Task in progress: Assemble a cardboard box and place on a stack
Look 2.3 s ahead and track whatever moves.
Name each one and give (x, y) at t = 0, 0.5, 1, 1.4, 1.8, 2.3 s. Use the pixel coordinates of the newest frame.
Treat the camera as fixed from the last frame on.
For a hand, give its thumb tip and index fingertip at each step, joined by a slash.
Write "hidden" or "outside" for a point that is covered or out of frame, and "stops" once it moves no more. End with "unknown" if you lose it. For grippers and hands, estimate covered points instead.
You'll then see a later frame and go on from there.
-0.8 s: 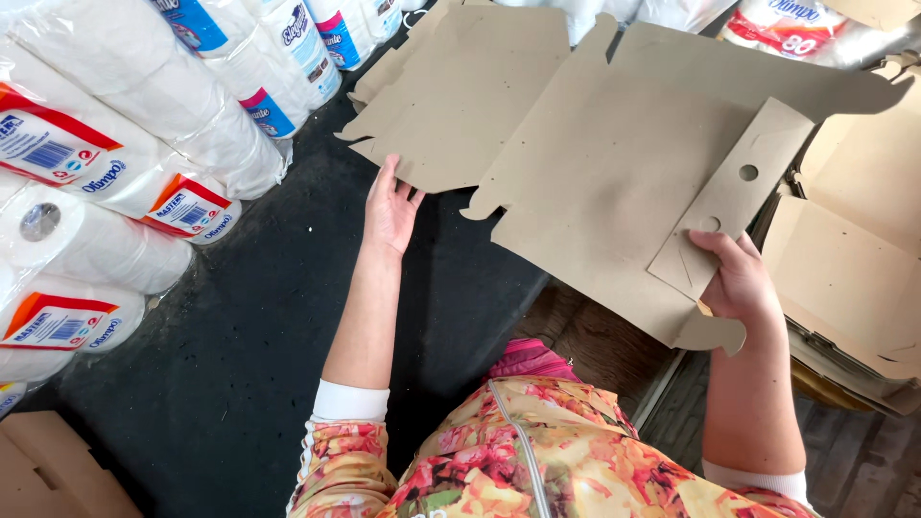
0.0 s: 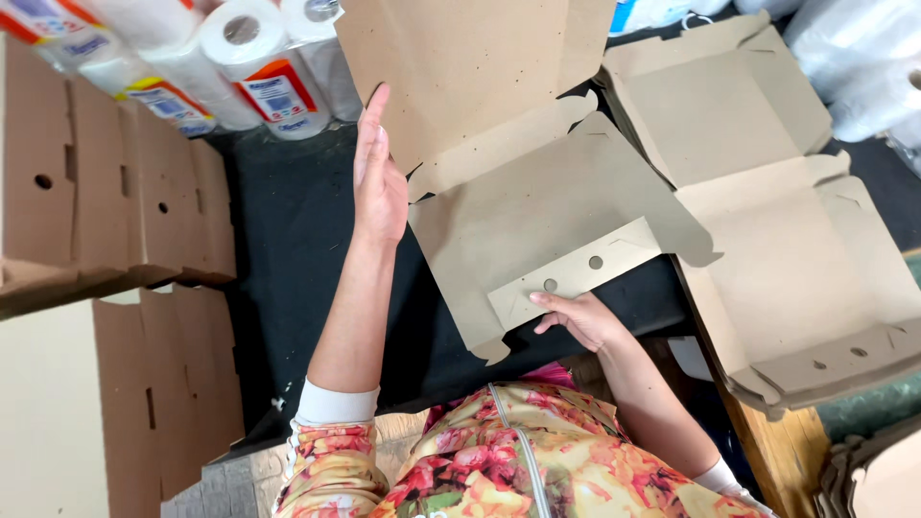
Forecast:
unfolded brown cardboard box: (515, 170) (435, 142) (449, 128) (441, 133) stops
left hand: (384, 130)/(385, 88) (289, 111)/(298, 81) (342, 91)/(332, 66) (500, 294)/(505, 256) (493, 287)/(494, 251) (495, 277)/(489, 236)
right hand: (539, 297)/(533, 297) (490, 316)/(477, 312) (520, 252)/(519, 246) (508, 253)/(505, 247) (531, 238)/(529, 219) (563, 237)/(560, 232)

